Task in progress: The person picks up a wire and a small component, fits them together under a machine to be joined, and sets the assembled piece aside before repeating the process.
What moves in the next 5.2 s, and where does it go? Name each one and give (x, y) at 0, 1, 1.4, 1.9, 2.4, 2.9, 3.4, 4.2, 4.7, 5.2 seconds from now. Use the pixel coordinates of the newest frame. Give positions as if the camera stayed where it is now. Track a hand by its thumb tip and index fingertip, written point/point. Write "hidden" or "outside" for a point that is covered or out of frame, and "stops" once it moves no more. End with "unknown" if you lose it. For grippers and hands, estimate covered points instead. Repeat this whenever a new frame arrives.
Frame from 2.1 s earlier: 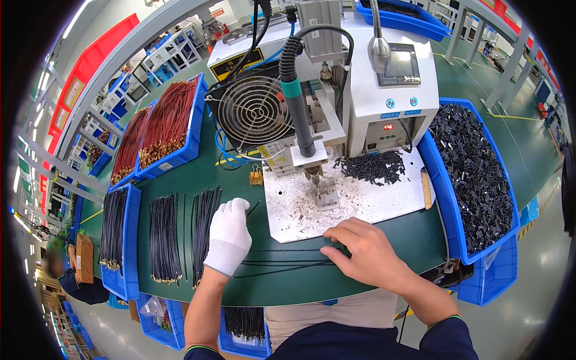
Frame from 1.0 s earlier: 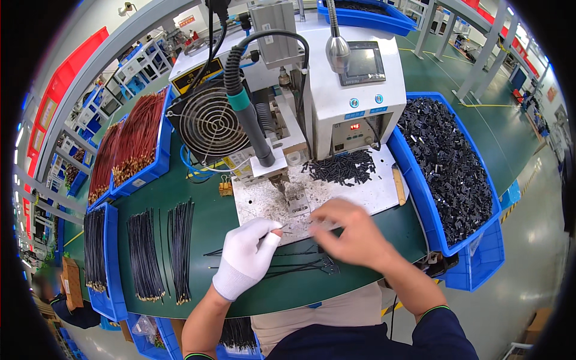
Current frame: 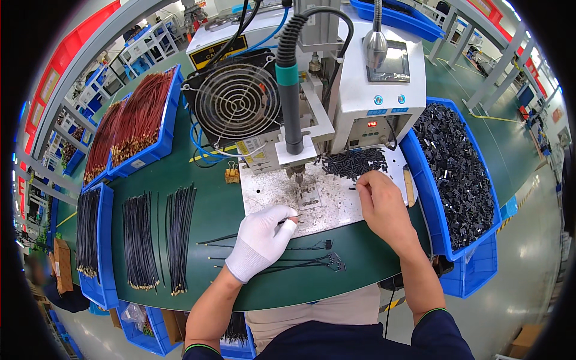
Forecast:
black wire with metal terminal: (245, 233) (249, 230) (249, 230) (255, 230) (246, 238) (238, 234) (244, 227) (242, 207) stops
small black sleeve tube: (357, 184) (313, 222) (311, 224) (310, 225) (294, 221) (290, 214) hidden hidden hidden hidden
small black switch component: hidden hidden hidden hidden (453, 187) (448, 182) (357, 199) (303, 192) stops
left hand: (289, 222)/(290, 217) (296, 229)/(296, 227) (296, 230)/(296, 229) (300, 234)/(304, 225) (285, 228)/(288, 218) (283, 220)/(284, 210) (285, 218)/(286, 207) (285, 200)/(285, 195) stops
right hand: (357, 190)/(360, 186) (319, 226)/(322, 215) (316, 228)/(319, 217) (319, 229)/(320, 214) (453, 192)/(452, 184) (449, 184)/(451, 181) (359, 205)/(359, 195) (306, 197)/(305, 189) stops

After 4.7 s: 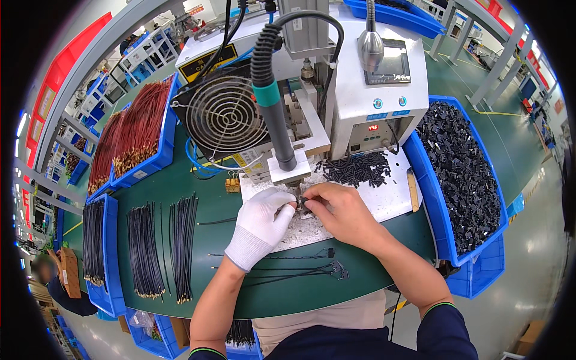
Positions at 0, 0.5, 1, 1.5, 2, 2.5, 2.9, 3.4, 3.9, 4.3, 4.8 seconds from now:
black wire with metal terminal: (245, 216) (246, 215) (246, 215) (245, 214) (245, 214) (247, 220) (247, 239) (255, 261) (267, 257) stops
black wire with metal terminal: hidden hidden hidden hidden hidden hidden hidden hidden (191, 236) (199, 232) (225, 253)
small black switch component: (303, 201) (303, 200) (303, 200) (302, 199) (303, 199) (305, 212) (310, 236) (313, 259) (330, 254) (326, 260) hidden
left hand: (289, 207)/(289, 203) (289, 207)/(289, 204) (289, 207)/(289, 204) (289, 207)/(289, 204) (289, 207)/(289, 203) (291, 219)/(289, 214) (289, 244)/(288, 237) (285, 266)/(279, 255) (192, 228)/(193, 226) (198, 226)/(198, 221) (223, 248)/(228, 234)

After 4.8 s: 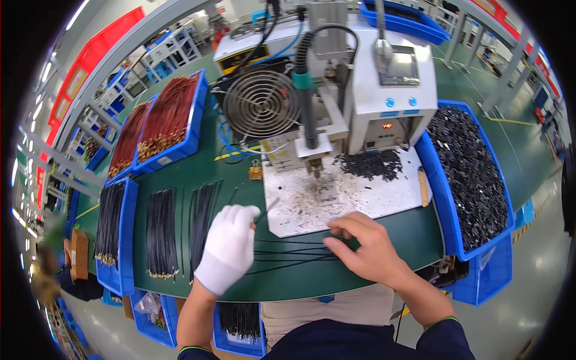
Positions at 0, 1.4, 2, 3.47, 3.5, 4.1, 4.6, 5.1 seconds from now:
black wire with metal terminal: (245, 232) (270, 227) (272, 222) (268, 224) (267, 226) (263, 206) (263, 206) (267, 204)
small black sleeve tube: hidden (369, 185) (332, 215) (314, 215) (314, 215) hidden hidden hidden
small black switch component: hidden hidden hidden (463, 184) (463, 183) (328, 187) (326, 188) (322, 190)
left hand: (244, 228)/(250, 215) (312, 214)/(311, 211) (316, 223)/(316, 218) (309, 219)/(310, 211) (308, 219)/(310, 210) (303, 201)/(298, 191) (306, 200)/(296, 183) (307, 195)/(305, 192)
right hand: (329, 241)/(331, 226) (369, 189)/(369, 187) (338, 220)/(336, 211) (460, 187)/(461, 181) (462, 185)/(463, 180) (331, 193)/(330, 184) (327, 194)/(327, 185) (323, 195)/(322, 187)

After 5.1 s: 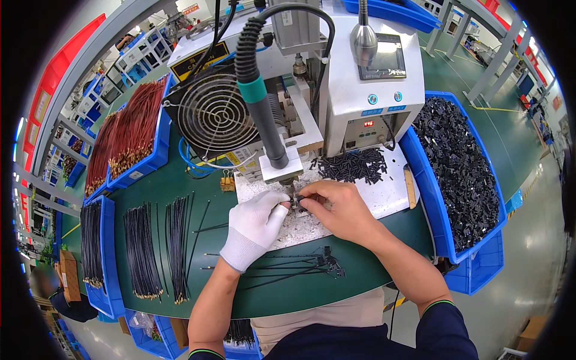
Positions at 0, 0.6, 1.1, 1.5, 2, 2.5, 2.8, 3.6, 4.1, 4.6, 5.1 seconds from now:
black wire with metal terminal: (240, 220) (241, 218) (241, 217) (240, 217) (240, 215) (239, 216) (243, 225) (265, 260) hidden hidden hidden
black wire with metal terminal: (194, 243) (194, 243) (194, 243) (194, 243) (194, 243) (194, 243) (194, 243) (202, 241) (256, 262) (255, 259) (260, 254)
small black switch component: (300, 199) (299, 198) (299, 198) (298, 198) (298, 198) (299, 198) (306, 209) (324, 254) hidden hidden hidden
left hand: (283, 206)/(282, 202) (284, 204)/(283, 201) (285, 204)/(283, 201) (285, 204)/(283, 201) (285, 204)/(285, 200) (284, 205)/(284, 201) (273, 225)/(269, 218) (203, 229)/(204, 217) (265, 249)/(271, 238) (284, 249)/(284, 239) (296, 241)/(294, 238)
right hand: (302, 204)/(300, 195) (301, 204)/(299, 195) (301, 204)/(299, 194) (301, 204)/(299, 195) (302, 204)/(299, 195) (302, 205)/(300, 195) (308, 214)/(307, 205) (324, 266)/(326, 248) (296, 241)/(296, 235) (296, 244)/(295, 240) (304, 250)/(307, 246)

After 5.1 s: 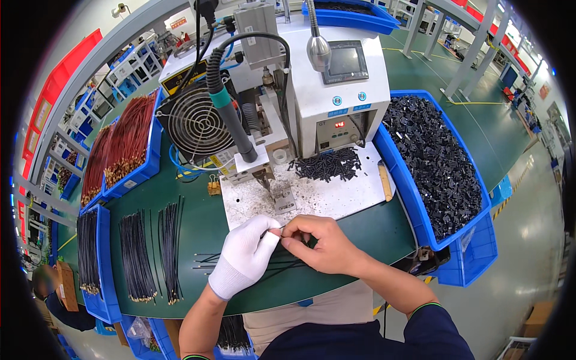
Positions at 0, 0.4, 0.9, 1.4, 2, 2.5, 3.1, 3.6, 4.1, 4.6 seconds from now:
black wire with metal terminal: (241, 247) (229, 240) (232, 242) (230, 242) (230, 244) (233, 243) (229, 239) (219, 218) (222, 212) (224, 211)
small black sleeve tube: hidden (345, 171) (303, 212) (285, 220) (281, 220) hidden hidden hidden hidden hidden
small black switch component: hidden hidden hidden hidden hidden hidden (440, 183) (285, 193) (278, 197) (277, 197)
left hand: (274, 234)/(273, 231) (267, 221)/(265, 220) (274, 229)/(273, 225) (275, 227)/(274, 225) (272, 227)/(271, 224) (273, 230)/(273, 222) (270, 224)/(269, 222) (261, 208)/(258, 204) (257, 204)/(258, 196) (263, 203)/(264, 199)
right hand: (283, 243)/(286, 239) (346, 173)/(353, 174) (309, 207)/(306, 205) (291, 217)/(288, 213) (288, 219)/(286, 216) (343, 208)/(342, 200) (436, 190)/(441, 181) (290, 200)/(290, 191) (281, 201)/(280, 194) (280, 201)/(278, 193)

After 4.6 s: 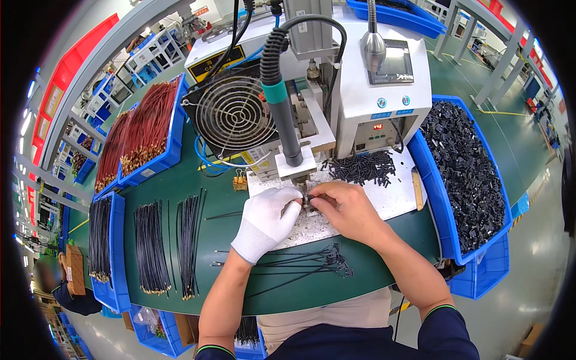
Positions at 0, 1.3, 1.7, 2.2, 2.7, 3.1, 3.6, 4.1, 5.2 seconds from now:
black wire with metal terminal: (252, 210) (253, 208) (253, 208) (253, 209) (278, 255) (272, 255) hidden hidden hidden
black wire with metal terminal: hidden hidden hidden hidden hidden (207, 227) (222, 235) (264, 252) (256, 237)
small black switch component: (310, 198) (310, 197) (309, 197) (310, 200) (333, 248) (338, 248) hidden hidden hidden
left hand: (294, 204)/(295, 200) (294, 205)/(294, 201) (295, 204)/(295, 199) (294, 208)/(294, 201) (267, 253)/(263, 249) (207, 217)/(208, 217) (227, 223)/(231, 213) (286, 242)/(291, 229) (298, 227)/(299, 223)
right hand: (312, 203)/(310, 194) (312, 202)/(310, 194) (313, 202)/(311, 194) (314, 204)/(313, 196) (335, 257)/(335, 244) (339, 256)/(342, 243) (323, 255)/(324, 242) (303, 240)/(303, 234) (389, 182)/(391, 182)

